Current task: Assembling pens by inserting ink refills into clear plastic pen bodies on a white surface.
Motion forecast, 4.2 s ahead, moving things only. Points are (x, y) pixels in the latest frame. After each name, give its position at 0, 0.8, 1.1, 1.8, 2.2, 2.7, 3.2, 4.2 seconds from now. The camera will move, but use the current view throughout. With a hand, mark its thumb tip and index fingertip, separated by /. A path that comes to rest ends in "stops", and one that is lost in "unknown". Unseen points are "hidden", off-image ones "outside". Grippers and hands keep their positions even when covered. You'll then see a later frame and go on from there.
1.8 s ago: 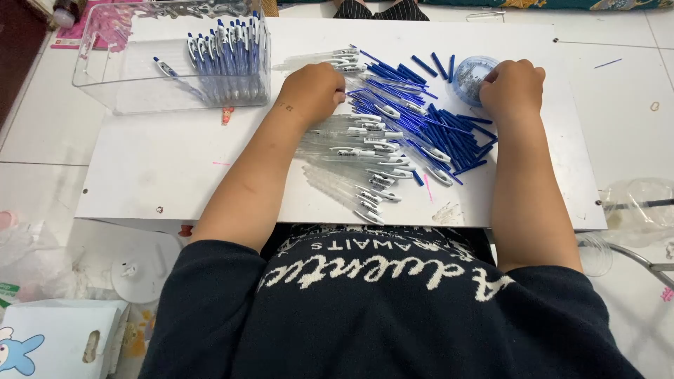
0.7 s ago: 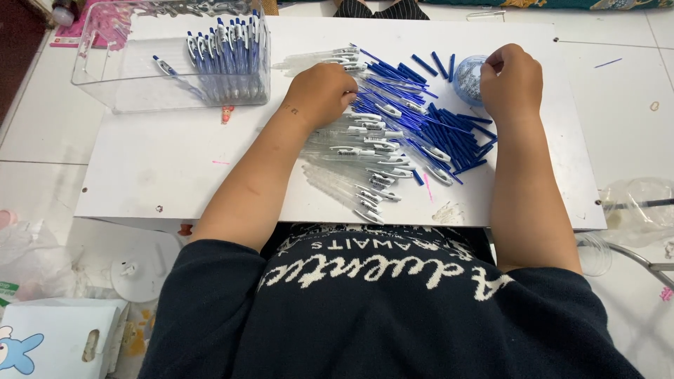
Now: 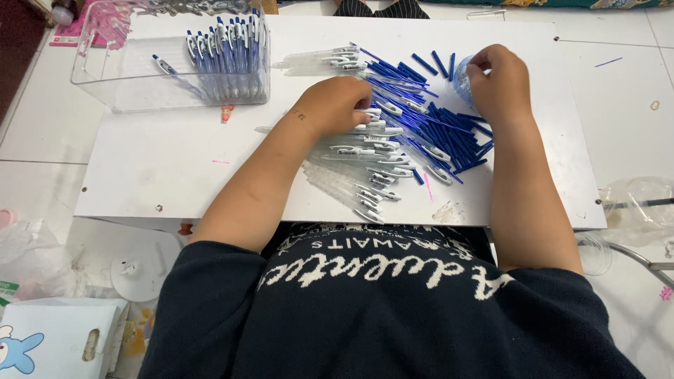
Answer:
clear pen body with white clip: (369, 114) (381, 94) (387, 94) hidden hidden (368, 63) (370, 61) (376, 79)
thin blue ink refill: hidden hidden hidden hidden (419, 88) (427, 43) (414, 60) (412, 71)
left hand: (366, 118)/(361, 111) (383, 96)/(391, 88) (386, 97)/(394, 90) (367, 79)/(392, 54) (371, 74)/(380, 59) (364, 65)/(374, 53) (365, 64)/(375, 56) (374, 83)/(383, 78)
right hand: (474, 66)/(470, 66) (411, 92)/(408, 92) (406, 96)/(402, 95) (441, 63)/(449, 44) (435, 93)/(436, 92) (475, 54)/(468, 55) (460, 60)/(452, 61) (452, 59)/(445, 65)

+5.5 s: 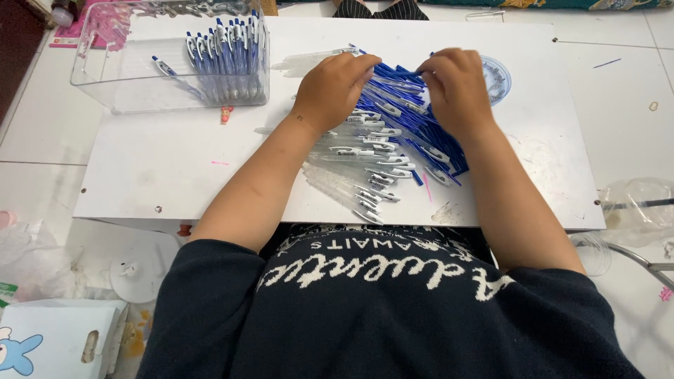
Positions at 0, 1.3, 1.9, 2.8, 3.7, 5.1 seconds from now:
clear pen body with white clip: (373, 68) (390, 90) (398, 97) (237, 26) hidden hidden
clear pen body with white clip: hidden hidden hidden (325, 67) (341, 66) (344, 66)
left hand: (368, 74)/(378, 61) (387, 95)/(394, 86) (402, 104)/(405, 93) (241, 28)/(237, 27) (329, 82)/(334, 72) (336, 70)/(339, 70)
right hand: (427, 73)/(418, 72) (410, 84)/(412, 100) (404, 88)/(405, 106) (479, 51)/(478, 49) (484, 78)/(484, 75) (488, 79)/(483, 82)

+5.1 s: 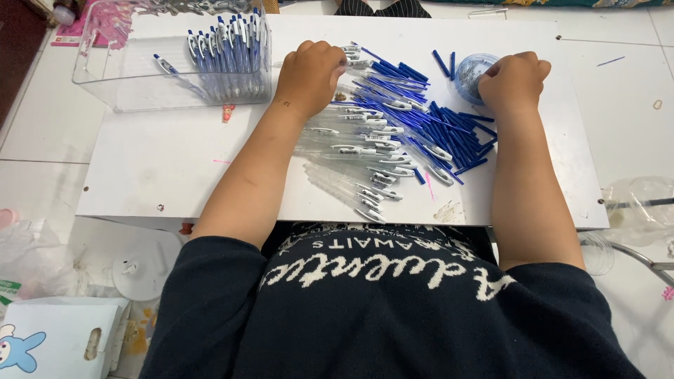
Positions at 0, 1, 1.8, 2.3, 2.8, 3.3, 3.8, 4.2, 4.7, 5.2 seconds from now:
clear pen body with white clip: (347, 63) (350, 60) (383, 83) (356, 51) (354, 52) (357, 59) (357, 61) (353, 54) (356, 58) (368, 75)
thin blue ink refill: hidden hidden hidden hidden hidden hidden (400, 95) (417, 46) (414, 55) (403, 77)
left hand: (339, 68)/(342, 68) (344, 66)/(349, 63) (374, 86)/(383, 82) (352, 56)/(353, 54) (350, 58)/(351, 56) (352, 63)/(355, 59) (353, 65)/(355, 62) (348, 59)/(351, 56) (351, 63)/(354, 58) (364, 80)/(369, 72)
right hand: (493, 78)/(488, 80) (493, 56)/(487, 59) (411, 86)/(410, 81) (401, 103)/(404, 89) (407, 96)/(402, 90) (409, 96)/(408, 101) (420, 100)/(418, 102) (460, 60)/(448, 60) (459, 59)/(447, 61) (412, 78)/(408, 67)

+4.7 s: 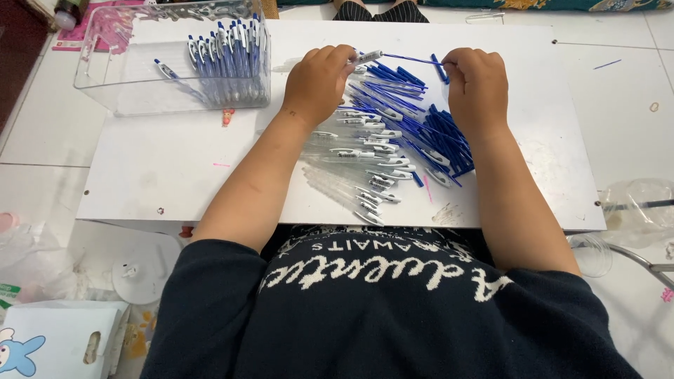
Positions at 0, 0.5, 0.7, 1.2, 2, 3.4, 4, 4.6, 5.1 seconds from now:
clear pen body with white clip: (355, 62) (367, 78) (361, 70) (360, 71) (359, 69) (364, 77) (364, 73) stops
thin blue ink refill: (412, 59) (400, 81) hidden hidden hidden hidden hidden hidden hidden
short blue plunger tube: (439, 68) (439, 68) (439, 68) (431, 70) (411, 66) (400, 81) (413, 73) stops
left hand: (349, 67)/(353, 62) (362, 84)/(367, 76) (355, 75)/(358, 73) (354, 76)/(357, 72) (353, 74)/(357, 70) (360, 83)/(364, 72) stops
right hand: (456, 63)/(444, 65) (410, 82)/(406, 70) (435, 68)/(437, 47) (443, 79)/(443, 79) (432, 68)/(429, 65) (418, 80)/(414, 78) (425, 79)/(422, 75) (431, 72)/(428, 71) (431, 73)/(428, 71)

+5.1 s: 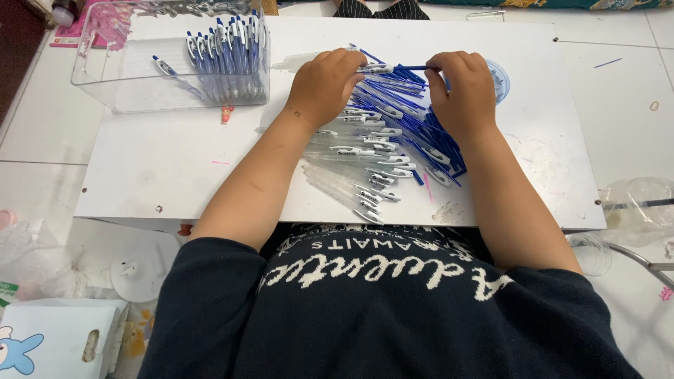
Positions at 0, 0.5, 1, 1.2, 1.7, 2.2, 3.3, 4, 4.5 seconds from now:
clear pen body with white clip: (364, 68) (361, 67) (361, 66) (361, 66) (372, 74) (382, 85) hidden (254, 44) (254, 44)
left hand: (360, 77)/(362, 67) (357, 75)/(360, 67) (358, 72)/(359, 65) (357, 73)/(360, 65) (368, 80)/(371, 72) (378, 90)/(382, 79) (269, 20)/(262, 10) (350, 92)/(342, 91) (351, 95)/(356, 98)
right hand: (432, 70)/(429, 68) (431, 71)/(428, 68) (428, 71)/(425, 70) (429, 70)/(426, 68) (428, 70)/(427, 77) (415, 80)/(415, 98) (482, 61)/(481, 66) (482, 88)/(470, 77) (477, 90)/(470, 88)

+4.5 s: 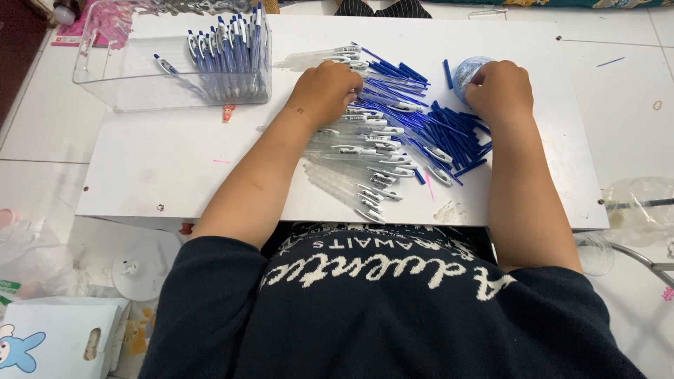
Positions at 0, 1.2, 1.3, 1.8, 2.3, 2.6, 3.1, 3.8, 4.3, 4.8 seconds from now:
clear pen body with white clip: (360, 101) (394, 70) (394, 69) (401, 78) (405, 77) (380, 36) (384, 43) (383, 46) (389, 67) (376, 43)
thin blue ink refill: hidden hidden hidden hidden hidden hidden (393, 89) (442, 44) (433, 67) hidden
left hand: (352, 94)/(357, 97) (343, 84)/(366, 76) (344, 84)/(367, 75) (349, 85)/(375, 78) (370, 88)/(383, 82) (340, 74)/(358, 63) (353, 70)/(359, 66) (336, 68)/(357, 57) (342, 77)/(364, 70) (343, 68)/(350, 63)
right hand: (479, 88)/(472, 87) (444, 65)/(439, 64) (441, 67)/(436, 64) (441, 68)/(440, 61) (447, 57)/(437, 46) (406, 106)/(410, 97) (414, 98)/(411, 97) (480, 52)/(465, 49) (442, 56)/(462, 16) (437, 109)/(445, 108)

